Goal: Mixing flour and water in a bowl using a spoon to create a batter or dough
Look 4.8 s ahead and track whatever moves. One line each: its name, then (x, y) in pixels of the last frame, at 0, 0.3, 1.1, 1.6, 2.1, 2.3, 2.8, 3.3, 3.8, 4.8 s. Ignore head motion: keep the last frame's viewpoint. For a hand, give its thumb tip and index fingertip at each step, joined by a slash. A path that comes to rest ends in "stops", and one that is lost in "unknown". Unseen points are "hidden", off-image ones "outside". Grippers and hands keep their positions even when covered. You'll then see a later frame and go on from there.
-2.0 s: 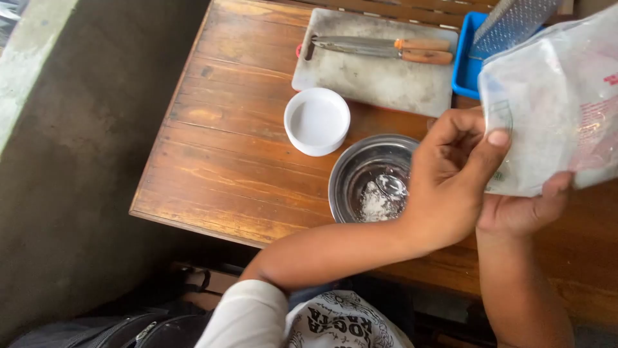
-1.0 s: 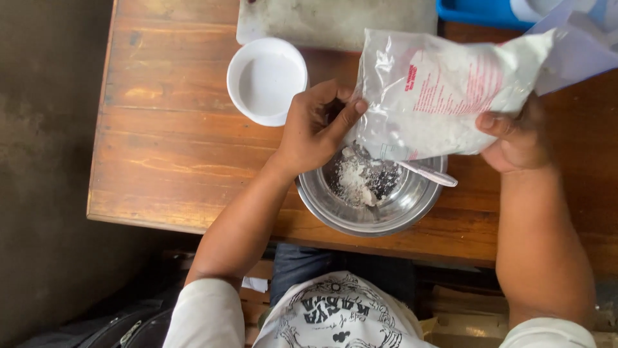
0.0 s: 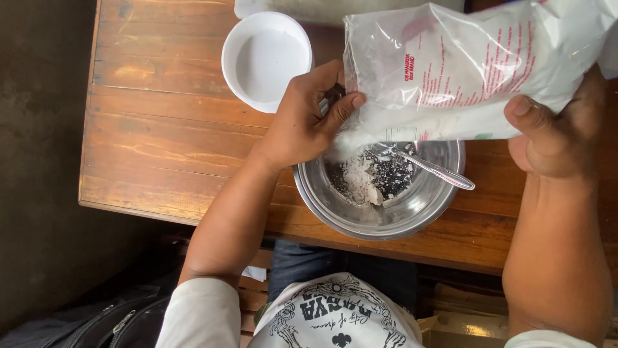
plastic bag of rice flour: (473, 72) (467, 82) (473, 71) (458, 90) (476, 81) (483, 78) (482, 80) (476, 89) (473, 89) (475, 98)
left hand: (362, 96)/(344, 105) (361, 96)/(345, 102) (365, 97)/(344, 103) (374, 104)/(360, 107) (372, 103)/(371, 91) (383, 122)/(376, 85) (379, 117)/(379, 96) (382, 121)/(378, 96) (380, 116)/(372, 94) (380, 131)/(378, 106)
right hand: (516, 100)/(547, 29) (488, 152)/(559, 14) (475, 116)/(549, 30) (457, 121)/(497, 65) (479, 114)/(551, 45) (482, 115)/(562, 47) (476, 115)/(562, 47) (470, 124)/(567, 53) (470, 129)/(587, 66) (475, 126)/(581, 61)

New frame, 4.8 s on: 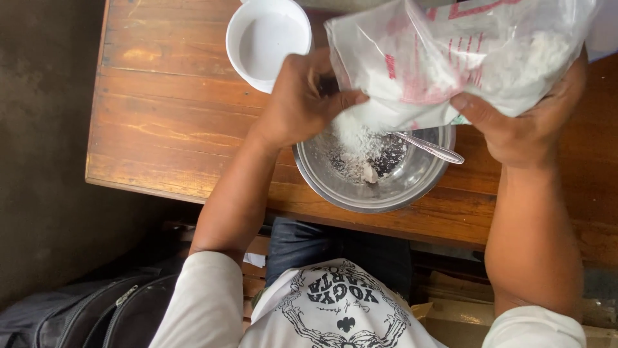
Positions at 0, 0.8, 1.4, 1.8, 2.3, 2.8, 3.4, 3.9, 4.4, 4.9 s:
plastic bag of rice flour: (459, 63) (453, 62) (461, 61) (454, 57) (450, 59) (453, 59) (454, 58) (452, 56) (466, 50) (467, 34)
left hand: (371, 97)/(369, 73) (377, 102)/(377, 87) (382, 114)/(372, 105) (368, 93)/(362, 75) (377, 96)/(373, 76) (373, 90)/(349, 86) (374, 89)/(339, 88) (373, 91)/(338, 91) (384, 80)/(358, 70) (420, 3)/(399, 13)
right hand: (461, 95)/(554, 22) (448, 93)/(528, 21) (454, 81)/(540, 6) (461, 85)/(560, 14) (448, 88)/(525, 16) (458, 79)/(541, 11) (453, 83)/(534, 14) (453, 83)/(532, 17) (475, 75)/(550, 0) (484, 61)/(480, 18)

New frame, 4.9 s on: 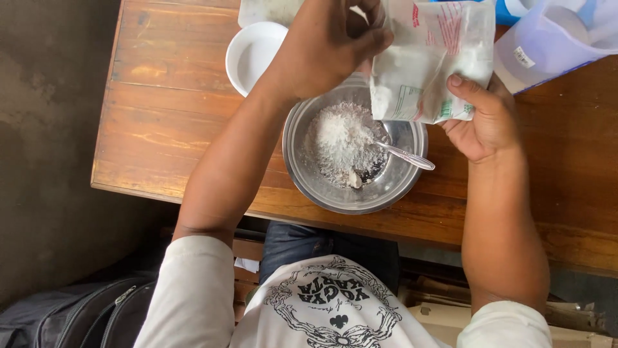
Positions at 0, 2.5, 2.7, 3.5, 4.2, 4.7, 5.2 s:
plastic bag of rice flour: (432, 58) hidden outside outside outside stops
metal spoon: (394, 151) (394, 151) (394, 151) (394, 151) (394, 151) (392, 145) (392, 109)
right hand: (449, 80)/(447, 44) (446, 72)/(443, 66) (445, 72)/(442, 68) (436, 78)/(435, 72) (442, 91)/(433, 82) (411, 176)/(432, 157) (407, 105)/(418, 88)

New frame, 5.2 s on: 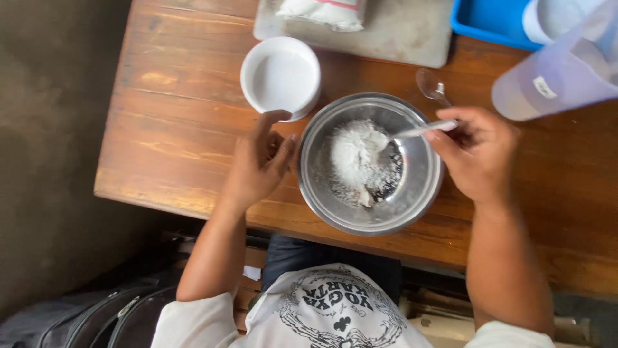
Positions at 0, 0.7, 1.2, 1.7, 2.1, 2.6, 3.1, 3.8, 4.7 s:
metal spoon: (410, 133) (408, 146) (411, 151) (422, 127) (411, 143) (416, 160) (393, 172) (421, 130) (384, 138)
stainless steel mixing bowl: (371, 163) (376, 161) (378, 159) (380, 147) (383, 147) (383, 149) stops
left hand: (296, 140)/(293, 125) (313, 144)/(318, 123) (316, 142)/(317, 118) (329, 113)/(334, 85) (325, 121)/(340, 93) (328, 120)/(335, 95) (327, 119)/(334, 96) (326, 122)/(331, 97) (393, 142)/(396, 141)
right hand: (427, 131)/(439, 114) (429, 143)/(428, 136) (431, 145)/(429, 143) (445, 121)/(442, 120) (429, 131)/(426, 129) (427, 149)/(426, 147) (407, 165)/(404, 166) (435, 124)/(432, 123) (394, 141)/(396, 133)

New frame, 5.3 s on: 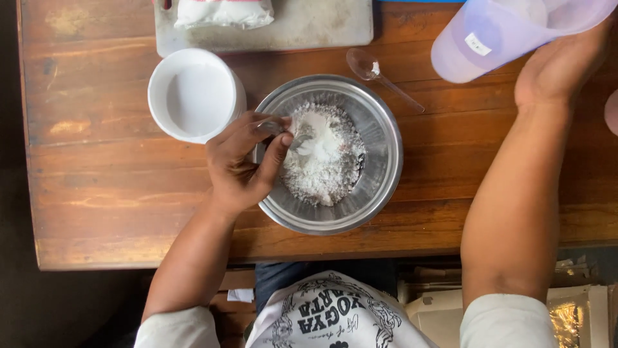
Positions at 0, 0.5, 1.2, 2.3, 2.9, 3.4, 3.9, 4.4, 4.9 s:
metal spoon: (282, 130) (287, 140) (282, 142) (273, 139) (271, 136) (269, 133) (270, 133) (267, 130) (265, 135)
translucent purple measuring jug: (507, 27) (504, 40) (517, 33) (475, 72) (453, 89) (428, 104) (419, 112) (418, 119) (421, 121)
left hand: (292, 133)/(287, 140) (285, 139)/(279, 137) (281, 143)/(279, 142) (275, 138)/(266, 144) (273, 135)/(263, 142) (272, 134)/(263, 136) (276, 134)/(265, 136) (274, 133)/(260, 132) (272, 140)/(258, 129)
right hand: (609, 4)/outside outside outside outside (567, 48)/(553, 97) (518, 64)/(514, 90) (503, 78)/(511, 88) (494, 88)/(514, 95) (499, 87)/(514, 97)

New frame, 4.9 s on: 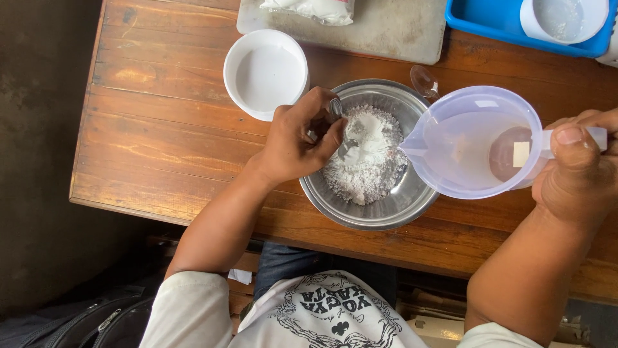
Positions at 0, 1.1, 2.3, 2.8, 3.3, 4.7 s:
metal spoon: (340, 118) (344, 123) (362, 126) (360, 125) (359, 123) (359, 139)
left hand: (344, 124)/(335, 110) (348, 129)/(343, 122) (365, 130)/(362, 126) (363, 130)/(362, 122) (361, 126)/(357, 117) (362, 138)/(356, 133)
right hand: (566, 127)/(576, 140) (567, 133)/(567, 149) (561, 131)/(573, 164) (558, 130)/(571, 159) (561, 133)/(569, 157) (552, 134)/(561, 151)

